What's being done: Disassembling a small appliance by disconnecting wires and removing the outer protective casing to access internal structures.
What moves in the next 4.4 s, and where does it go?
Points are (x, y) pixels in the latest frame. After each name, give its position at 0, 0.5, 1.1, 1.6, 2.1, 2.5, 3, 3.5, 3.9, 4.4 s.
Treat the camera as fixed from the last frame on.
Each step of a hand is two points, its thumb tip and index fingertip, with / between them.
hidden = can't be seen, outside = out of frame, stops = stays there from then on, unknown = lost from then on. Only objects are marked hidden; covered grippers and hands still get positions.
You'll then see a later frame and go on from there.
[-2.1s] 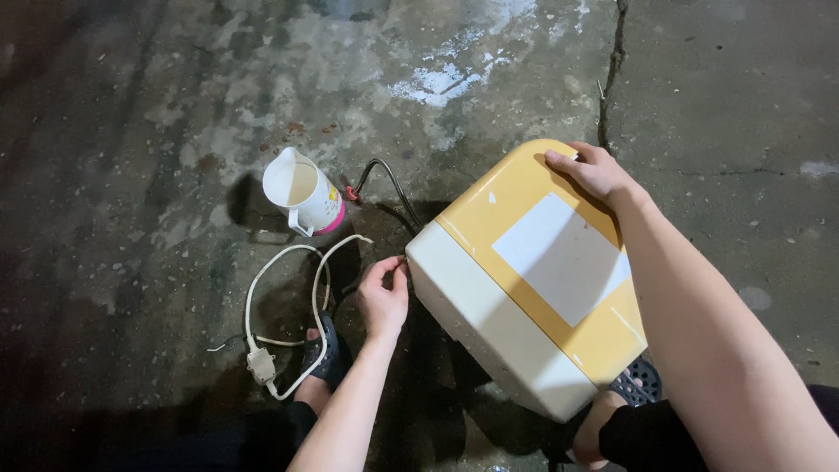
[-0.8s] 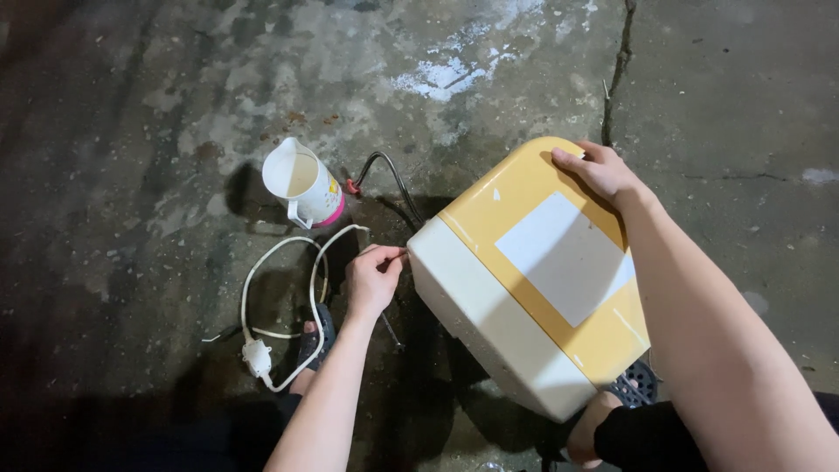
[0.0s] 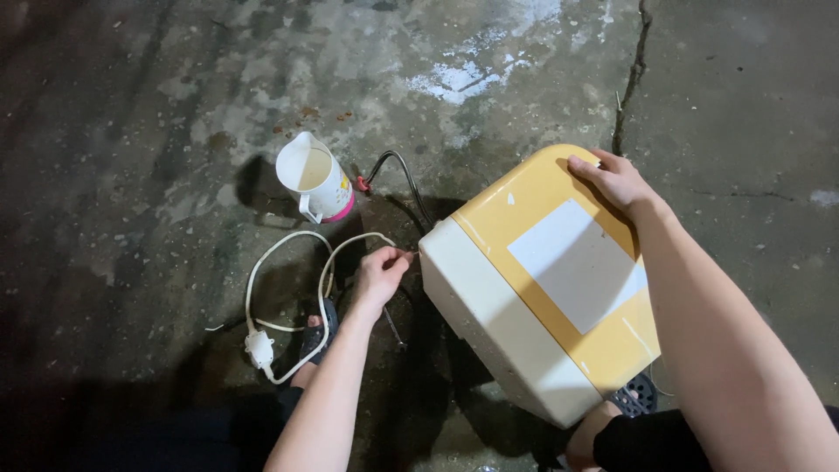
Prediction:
white power cord with plug: (323, 315) (318, 317) (322, 317) (321, 316) (318, 316) (304, 327) (305, 338) (317, 346) (323, 333) (318, 330)
left hand: (412, 257)/(409, 259) (415, 259)/(419, 249) (415, 254)/(416, 252) (417, 258)/(416, 254) (402, 261)/(415, 254) (400, 260)/(405, 250) (416, 256)/(411, 250) (417, 263)/(423, 259) (426, 252)/(423, 247) (419, 258)/(419, 252)
right hand: (568, 164)/(576, 171) (566, 164)/(574, 167) (566, 160)/(574, 164) (564, 163)/(573, 169) (566, 162)/(575, 167) (553, 161)/(578, 154) (510, 227)/(548, 179) (487, 296)/(533, 197) stops

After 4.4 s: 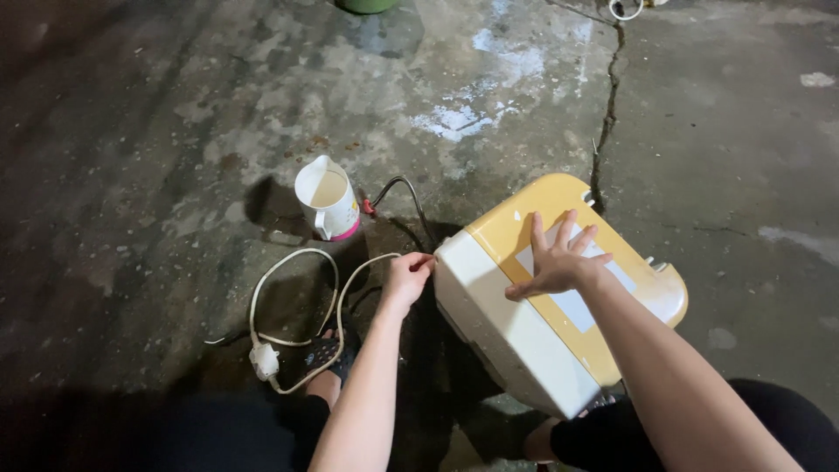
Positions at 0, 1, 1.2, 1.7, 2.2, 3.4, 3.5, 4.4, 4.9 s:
yellow and white appliance: (548, 294) (548, 295) (548, 294) (549, 294) (549, 294) (550, 295) (549, 294) (563, 291) (567, 289)
left hand: (435, 264)/(434, 260) (431, 266)/(434, 263) (432, 266)/(436, 262) (440, 264)/(438, 259) (429, 289)/(439, 264) (429, 276)/(434, 276) (430, 279)/(433, 273) (436, 284)/(422, 269) (422, 274)/(423, 286)
right hand: (501, 289)/(535, 216) (501, 289)/(537, 212) (500, 289)/(537, 214) (502, 291)/(540, 212) (502, 292)/(540, 213) (502, 288)/(538, 212) (501, 287)/(538, 211) (432, 277)/(439, 266) (442, 265)/(443, 263)

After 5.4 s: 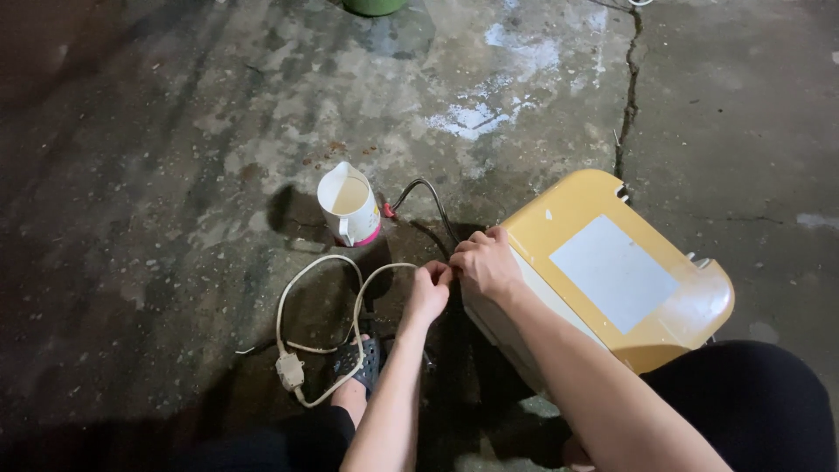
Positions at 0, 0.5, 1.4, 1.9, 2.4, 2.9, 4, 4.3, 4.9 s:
white power cord with plug: (358, 340) (364, 344) (343, 363) (350, 362) (345, 366) (339, 362) (318, 389) (326, 387) (337, 383)
left hand: (450, 274)/(451, 276) (434, 282)/(429, 291) (437, 279)/(434, 288) (451, 281)/(451, 289) (446, 281)/(436, 299) (436, 283)/(429, 298) (433, 280)/(437, 278) (439, 277)/(442, 275) (436, 274)/(444, 279)

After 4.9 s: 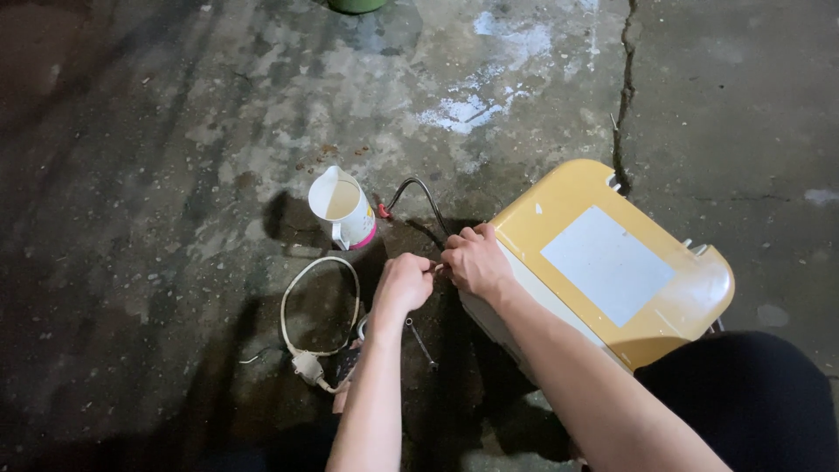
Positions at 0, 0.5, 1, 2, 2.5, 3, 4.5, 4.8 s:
yellow and white appliance: (585, 278) (583, 277) (579, 278) (571, 285) (565, 286) (567, 292) (571, 290) (561, 301)
white power cord with plug: (333, 389) (331, 391) (340, 388) (347, 326) (341, 332) (375, 349) (396, 314) (389, 319)
left hand: (427, 274)/(436, 278) (432, 272)/(433, 272) (446, 281)/(442, 278) (434, 284)/(439, 288) (426, 286)/(435, 282) (420, 293)/(426, 302) (430, 240)/(436, 235) (430, 244)/(438, 243)
right hand: (446, 268)/(454, 264) (446, 279)/(452, 255) (444, 263)/(445, 244) (581, 168)/(579, 185) (598, 204)/(589, 209) (597, 215)/(594, 213) (640, 201)/(635, 210) (616, 209)/(617, 211)

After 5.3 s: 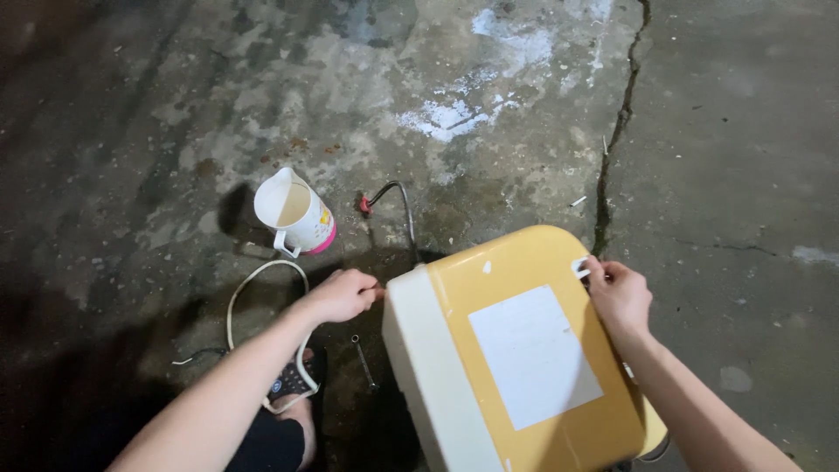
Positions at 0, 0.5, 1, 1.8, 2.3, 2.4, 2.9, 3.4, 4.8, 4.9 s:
yellow and white appliance: (514, 357) (500, 348) (516, 327) (478, 326) (507, 318) (506, 317) (508, 317) (508, 314) (494, 304) (494, 301)
white power cord with plug: (305, 376) (283, 412) (315, 392) (298, 445) (250, 373) (252, 370) (260, 407) (270, 400) (320, 352) (319, 348)
left hand: (372, 295)/(370, 310) (355, 341)/(348, 355) (375, 306)/(376, 327) (343, 373)/(345, 388) (383, 309)/(385, 315) (379, 303)/(372, 303) (356, 319)/(364, 304) (373, 322)/(377, 311) (357, 252)/(361, 248) (360, 241)/(366, 238)
right hand: (589, 265)/(587, 274) (532, 233)/(538, 240) (559, 229)/(558, 229) (485, 214)/(483, 215) (549, 217)/(551, 213) (552, 214)/(554, 211) (558, 214)/(563, 218) (542, 213)/(551, 220) (581, 208)/(578, 219) (582, 210)/(578, 220)

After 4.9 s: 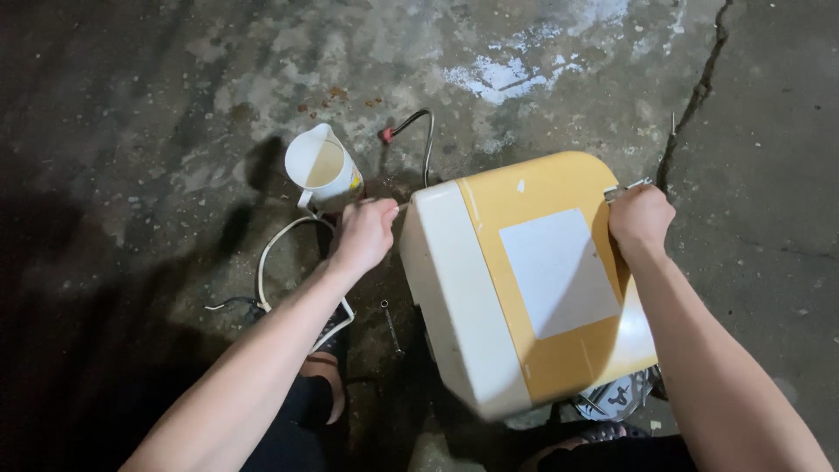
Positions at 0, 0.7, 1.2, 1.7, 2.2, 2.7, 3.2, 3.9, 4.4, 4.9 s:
white power cord with plug: (349, 313) (338, 291) (345, 286) (342, 290) (344, 295) (349, 296) (345, 291) (344, 288) (333, 284) (329, 284)
left hand: (395, 209)/(401, 207) (381, 214)/(389, 199) (392, 200)/(398, 196) (392, 207)/(396, 203) (407, 190)/(413, 196) (400, 214)/(399, 202) (377, 206)/(379, 202) (383, 200)/(390, 201) (382, 220)/(387, 216) (367, 208)/(378, 211)
right hand: (635, 192)/(628, 203) (630, 197)/(622, 206) (620, 195)/(626, 213) (630, 200)/(628, 218) (629, 203)/(624, 221) (626, 201)/(623, 217) (625, 202)/(617, 218) (618, 196)/(623, 214) (624, 213)/(624, 229) (649, 200)/(619, 211)

